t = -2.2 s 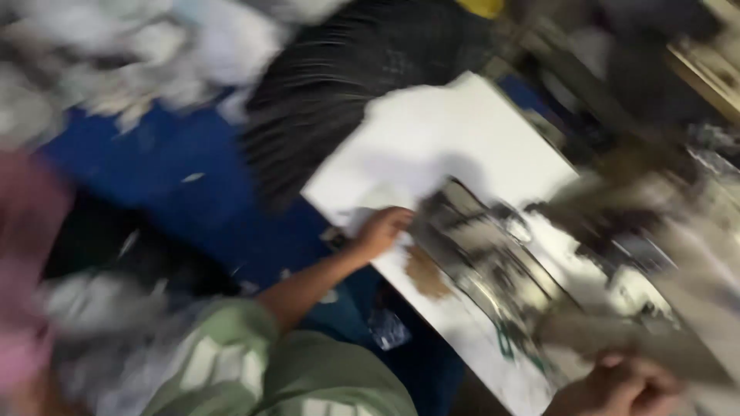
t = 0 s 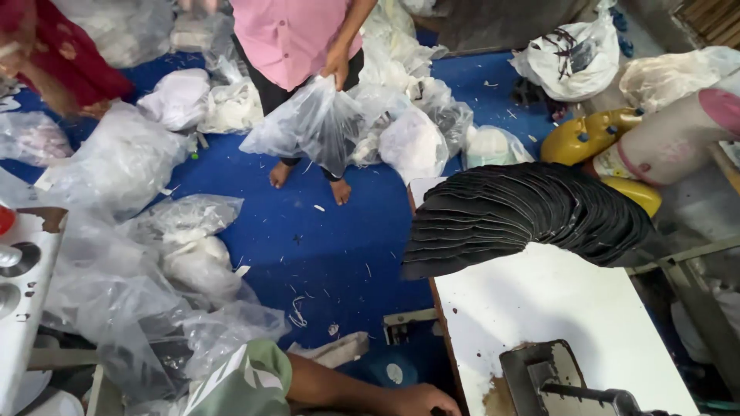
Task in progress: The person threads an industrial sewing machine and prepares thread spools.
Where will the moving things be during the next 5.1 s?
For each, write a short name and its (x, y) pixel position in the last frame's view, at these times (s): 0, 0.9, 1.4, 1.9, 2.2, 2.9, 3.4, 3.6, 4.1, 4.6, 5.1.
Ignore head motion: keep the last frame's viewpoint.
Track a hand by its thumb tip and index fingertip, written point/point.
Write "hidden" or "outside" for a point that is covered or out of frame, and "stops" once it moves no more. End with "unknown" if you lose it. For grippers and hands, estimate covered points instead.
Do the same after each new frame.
white sewing thread: hidden (447, 367) (425, 352) (418, 353) (423, 356) (435, 366) (460, 414) outside (464, 415) (453, 382) (466, 378)
left hand: outside (311, 355)/(310, 338) (327, 349)/(324, 336) (326, 349)/(323, 338) (324, 351)/(321, 340) (302, 354)/(299, 345) (320, 320)/(320, 308) (382, 318)/(384, 309) (451, 410)/(462, 406) (439, 378)/(444, 374) (441, 367)/(446, 360)

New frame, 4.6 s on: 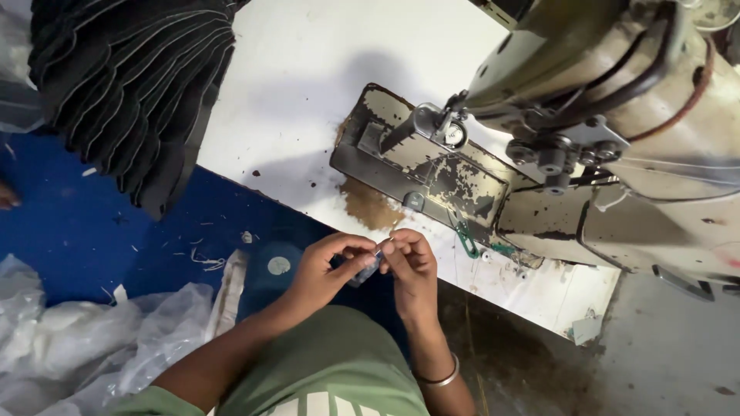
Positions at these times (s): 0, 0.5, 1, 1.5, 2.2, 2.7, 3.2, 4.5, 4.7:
white sewing thread: (383, 243) (392, 223) (451, 173) (433, 202) (446, 126) (444, 108) (440, 105) stops
left hand: (368, 257)/(370, 246) (363, 239)/(362, 224) (350, 150)/(341, 131) (439, 108)/(448, 72) (313, 156)/(312, 136) (311, 160)/(311, 142) stops
right hand: (388, 248)/(392, 236) (391, 241)/(399, 220) (447, 181)/(463, 165) (423, 214)/(435, 201) (448, 133)/(468, 119) (444, 117)/(471, 115) (444, 114)/(481, 137) (440, 113)/(474, 130) (440, 111)/(472, 130)

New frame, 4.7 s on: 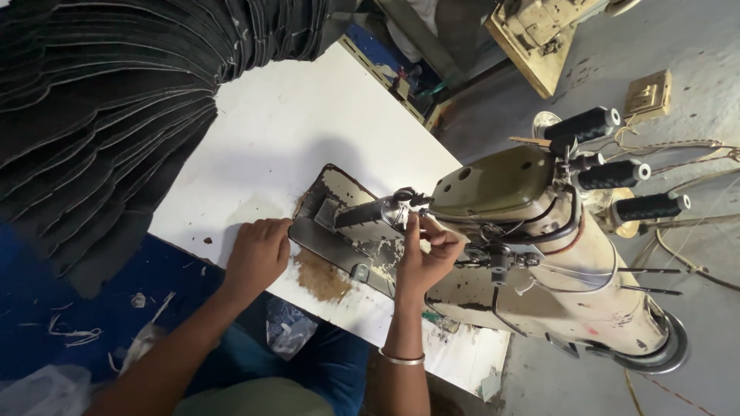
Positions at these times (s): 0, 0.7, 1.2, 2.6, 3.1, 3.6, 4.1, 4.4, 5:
white sewing thread: (415, 211) (413, 209) (413, 211) (412, 211) (412, 210) (418, 229) (337, 266) (328, 252) (416, 241)
right hand: (413, 219)/(436, 237) (411, 218)/(432, 232) (411, 219)/(434, 246) (407, 217)/(425, 221) (410, 217)/(435, 238) (414, 236)/(431, 241) (338, 278)/(344, 269) (328, 261)/(336, 259) (405, 249)/(405, 248)

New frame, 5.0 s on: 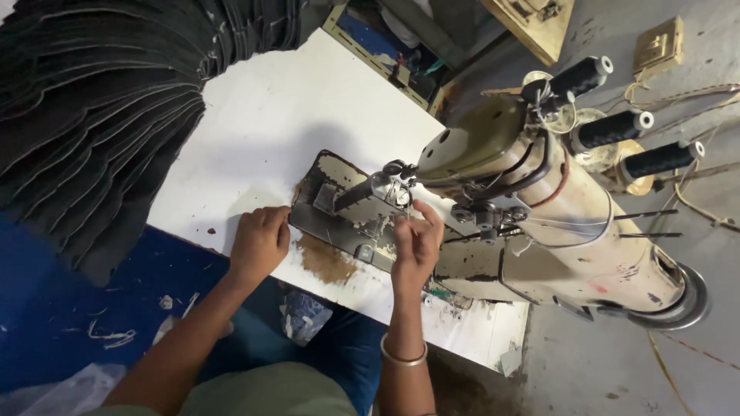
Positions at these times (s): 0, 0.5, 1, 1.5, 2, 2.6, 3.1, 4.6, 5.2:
green thread snips: (410, 281) (410, 281) (411, 266) (360, 261) (337, 260) (381, 248) (393, 260) stops
white sewing thread: (408, 213) (343, 255) (337, 255) (338, 240) (341, 243) (351, 254) (401, 199) (400, 174) (400, 172)
left hand: (283, 224)/(287, 210) (330, 253)/(332, 238) (330, 259)/(328, 259) (328, 253)/(331, 244) (332, 258)/(333, 253) (338, 265)/(340, 266) (322, 217)/(322, 213) (291, 220)/(289, 216) (292, 219)/(288, 216)
right hand: (398, 222)/(398, 222) (350, 282)/(354, 288) (402, 265)/(415, 255) (379, 269)/(356, 263) (327, 272)/(333, 264) (374, 268)/(378, 250) (392, 207)/(394, 205) (399, 180)/(400, 187) (400, 179)/(397, 186)

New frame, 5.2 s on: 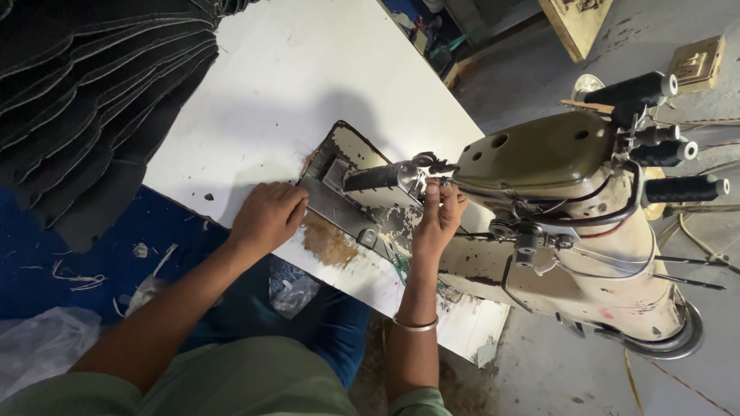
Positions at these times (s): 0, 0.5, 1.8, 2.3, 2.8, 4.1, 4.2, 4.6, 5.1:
green thread snips: (399, 263) (399, 263) (398, 250) (413, 250) (382, 260) stops
small green-handled screwdriver: (443, 291) (443, 291) (443, 291) (443, 291) (443, 291) (433, 226) (432, 223) (430, 218) (431, 215)
white sewing thread: (431, 178) (427, 177) (364, 145) hidden hidden hidden hidden hidden hidden
left hand: (303, 204)/(300, 200) (353, 191)/(350, 175) (349, 145)/(345, 140) (310, 201)/(310, 186) (308, 204)/(309, 195) (309, 212)/(312, 204) stops
right hand: (430, 186)/(424, 192) (425, 186)/(423, 185) (388, 247)/(403, 239) (405, 247)/(411, 240) (375, 265)/(392, 251) (434, 240)/(428, 219) (432, 236)/(427, 214) (428, 230)/(424, 210) (430, 229)/(427, 208)

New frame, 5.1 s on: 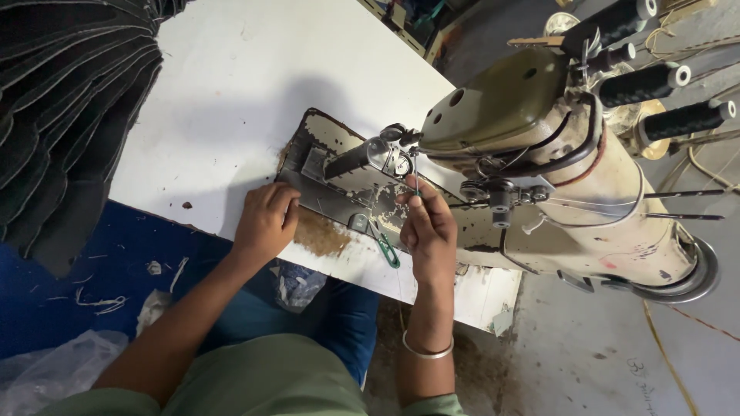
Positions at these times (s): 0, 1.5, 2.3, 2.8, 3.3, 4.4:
small green-handled screwdriver: (415, 185) (413, 178) (413, 174) (415, 170) (420, 164) (422, 167)
right hand: (417, 200)/(411, 179) (429, 188)/(408, 177) (428, 187)/(410, 176) (420, 185)/(411, 173) (424, 180)/(427, 160) (413, 182)/(419, 159)

